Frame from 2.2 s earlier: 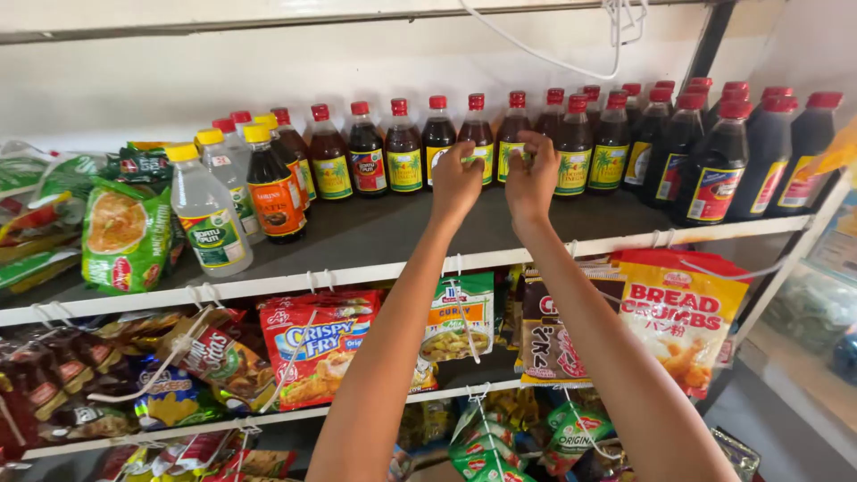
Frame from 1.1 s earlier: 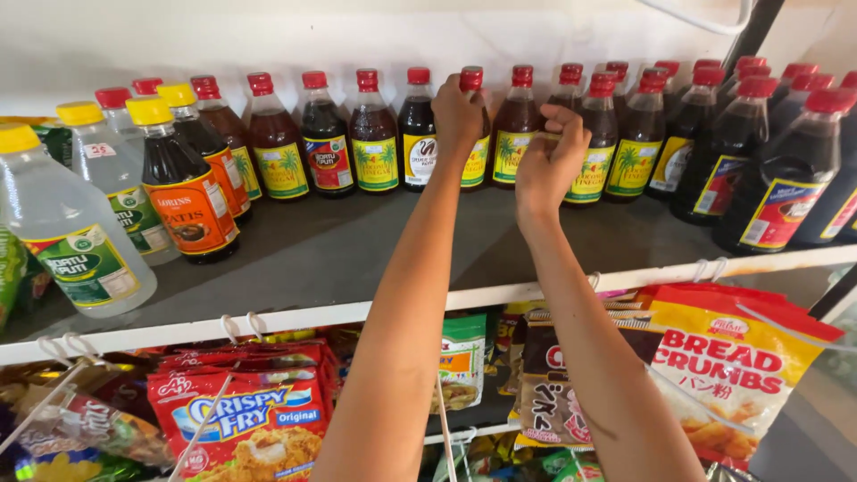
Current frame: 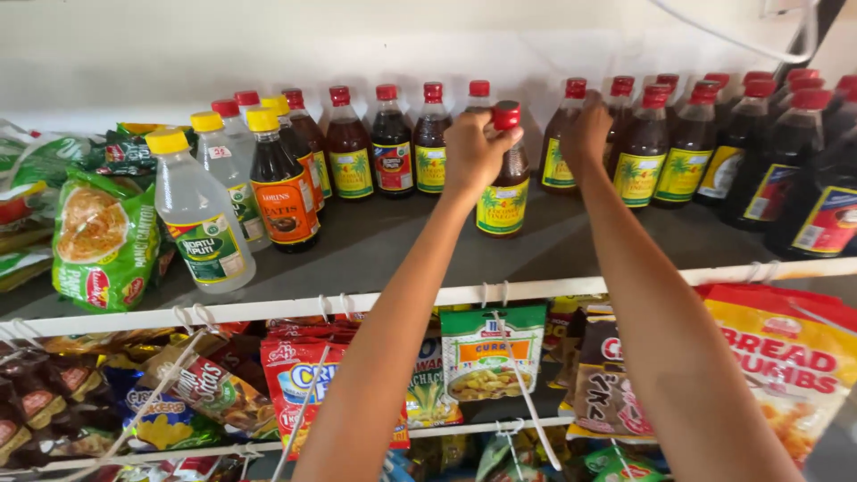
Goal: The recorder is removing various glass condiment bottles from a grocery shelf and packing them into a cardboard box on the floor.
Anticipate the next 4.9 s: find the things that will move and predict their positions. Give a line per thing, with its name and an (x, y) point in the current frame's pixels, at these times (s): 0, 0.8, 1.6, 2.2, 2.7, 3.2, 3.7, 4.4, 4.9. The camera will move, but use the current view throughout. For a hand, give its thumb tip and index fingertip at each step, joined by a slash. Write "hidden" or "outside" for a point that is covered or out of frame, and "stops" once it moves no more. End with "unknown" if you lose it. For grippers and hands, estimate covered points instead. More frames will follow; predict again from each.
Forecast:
red-capped vinegar bottle with yellow label: (503, 181) (504, 180) (441, 289) (352, 444) outside outside outside outside outside
red-capped vinegar bottle with yellow label: (561, 139) (555, 141) hidden hidden outside outside outside outside outside
right hand: (573, 109)/(582, 96) (547, 105)/(562, 96) unknown

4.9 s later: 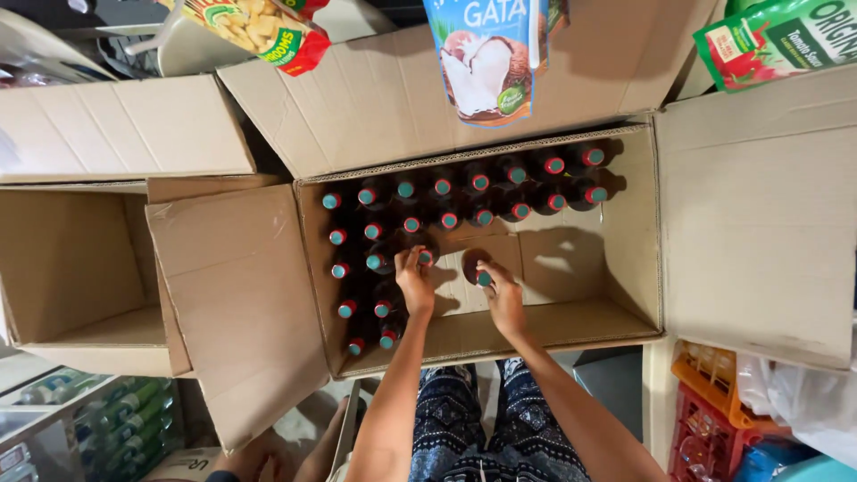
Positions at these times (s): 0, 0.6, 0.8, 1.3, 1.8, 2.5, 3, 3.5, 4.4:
red-capped vinegar bottle with yellow label: (478, 269) (464, 279) (449, 276) (424, 264) (423, 271) (424, 280) (426, 294) stops
dark bottle with red and teal cap: (591, 157) (591, 157) (591, 157) (591, 157) (591, 157) (591, 157) (591, 157) (591, 157) (638, 156)
dark bottle with red and teal cap: (591, 194) (591, 194) (591, 194) (591, 194) (591, 194) (591, 194) (591, 194) (622, 213) (608, 219)
left hand: (421, 269)/(422, 244) (419, 273)/(416, 253) (412, 292)/(411, 270) (396, 297)/(393, 278) (418, 297)/(412, 276) (425, 295)/(421, 280) (474, 297)/(479, 276) (604, 204)/(623, 176) (622, 183)/(641, 155)
right hand: (483, 285)/(480, 263) (466, 294)/(462, 271) (454, 288)/(444, 268) (427, 281)/(413, 263) (432, 285)/(417, 270) (435, 290)/(423, 273) (523, 279)/(529, 258) (609, 226)/(627, 202) (604, 224)/(606, 207)

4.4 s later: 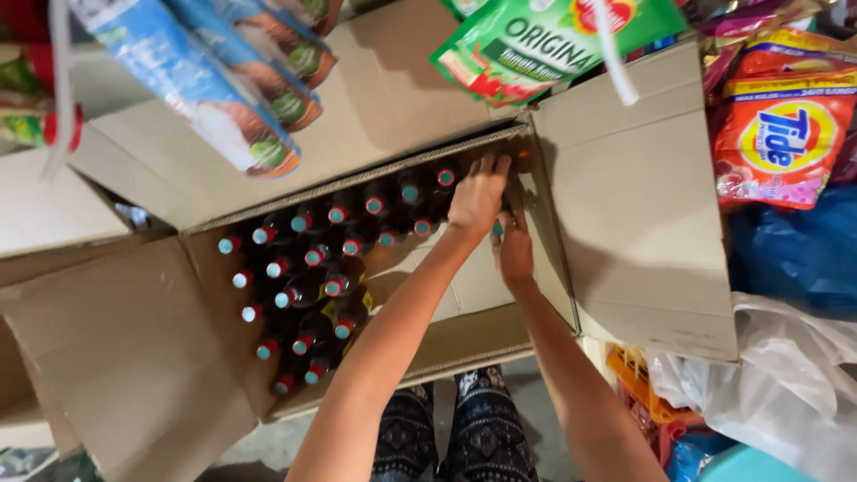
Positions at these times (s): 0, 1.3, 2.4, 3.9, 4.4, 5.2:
dark bottle with red and teal cap: (502, 161) (321, 330) hidden hidden hidden hidden
dark bottle with red and teal cap: (499, 225) (384, 274) (320, 273) (355, 278) hidden hidden
dark bottle with red and teal cap: (429, 208) (429, 208) (429, 208) (429, 208) (429, 208) (438, 228)
left hand: (493, 190)/(505, 159) (331, 348)/(324, 330) (286, 309)/(275, 292) (347, 284)/(345, 260) (426, 224)/(434, 180) (431, 211)/(446, 181)
right hand: (497, 230)/(496, 213) (395, 285)/(393, 267) (330, 289)/(321, 272) (359, 281)/(354, 257) (437, 252)/(435, 233) (432, 243)/(440, 210)

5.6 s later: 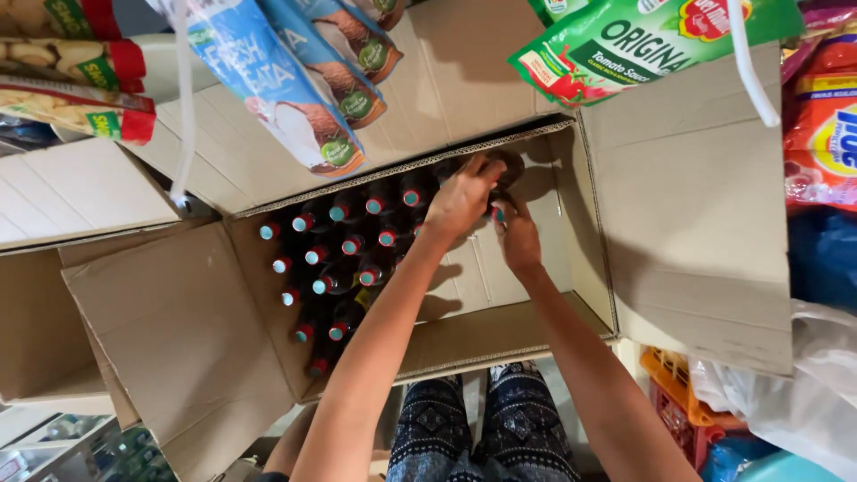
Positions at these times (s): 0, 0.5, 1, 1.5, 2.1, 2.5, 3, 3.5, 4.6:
dark bottle with red and teal cap: (503, 169) (497, 228) (440, 302) (403, 305) (407, 292) (396, 300) stops
dark bottle with red and teal cap: (502, 210) (534, 260) (507, 277) (469, 297) (437, 316) (420, 316) (396, 323) (401, 324) hidden
left hand: (492, 190)/(503, 168) (490, 244)/(498, 226) (442, 316)/(444, 304) (409, 326)/(413, 306) (412, 308)/(417, 288) (385, 329)/(381, 303) (391, 341)/(387, 313) (397, 340)/(396, 328) (453, 209)/(456, 197)
right hand: (498, 220)/(497, 202) (532, 267)/(539, 257) (504, 289)/(511, 272) (467, 312)/(472, 295) (442, 335)/(440, 318) (429, 330)/(419, 317) (399, 328)/(391, 316) (410, 334)/(396, 315) (483, 277)/(481, 268)

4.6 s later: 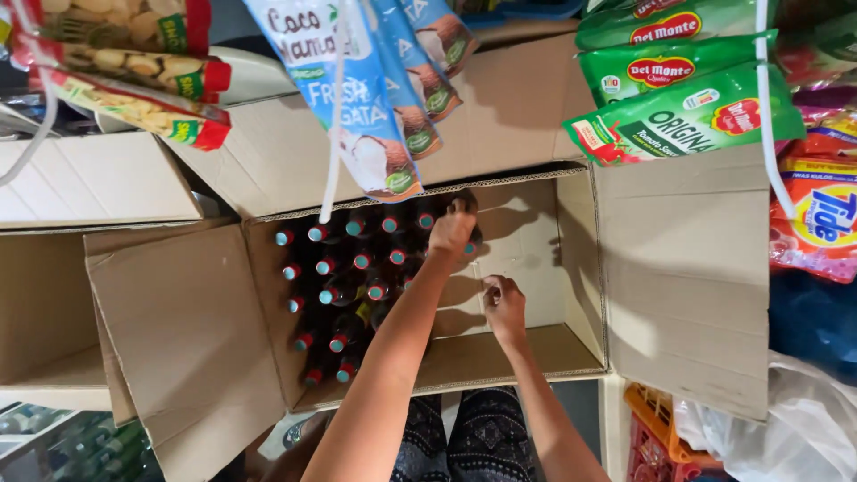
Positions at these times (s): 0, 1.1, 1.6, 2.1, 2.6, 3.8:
dark bottle with red and teal cap: (462, 205) (466, 205) (432, 305) (426, 339) (415, 327) (443, 307)
dark bottle with red and teal cap: (471, 242) (479, 241) (486, 282) (440, 266) (429, 263) (447, 273)
left hand: (462, 222)/(465, 211) (464, 225)/(464, 210) (441, 320)/(439, 298) (437, 365)/(433, 345) (430, 350)/(426, 334) (449, 324)/(452, 313)
right hand: (489, 289)/(488, 280) (478, 259)/(475, 238) (487, 287)/(487, 272) (445, 281)/(445, 264) (432, 274)/(427, 256) (461, 300)/(460, 268)

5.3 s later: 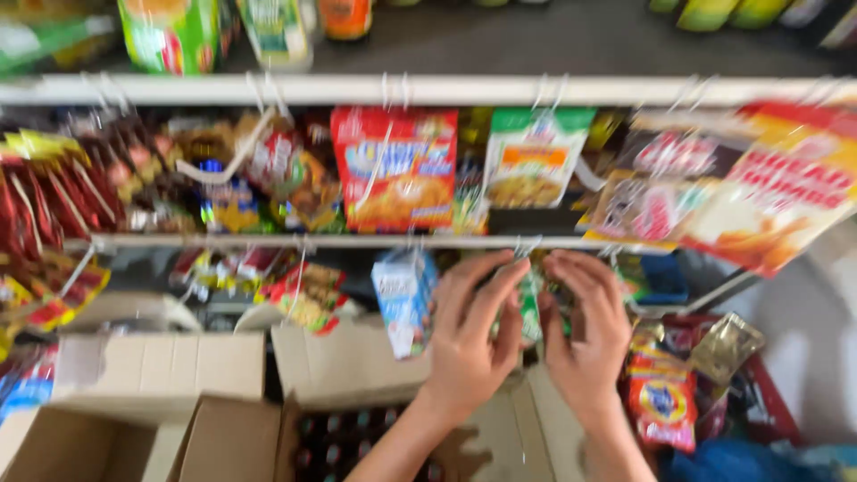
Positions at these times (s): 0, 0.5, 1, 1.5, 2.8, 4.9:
red-capped vinegar bottle with yellow label: hidden outside outside outside outside (419, 402)
red-capped vinegar bottle with yellow label: hidden outside outside outside outside (573, 348)
left hand: (509, 300)/(519, 264) (548, 37)/(550, 11) outside outside outside (431, 405)/(426, 355)
right hand: (552, 301)/(553, 262) (680, 47)/(688, 2) outside outside outside (570, 351)/(554, 324)

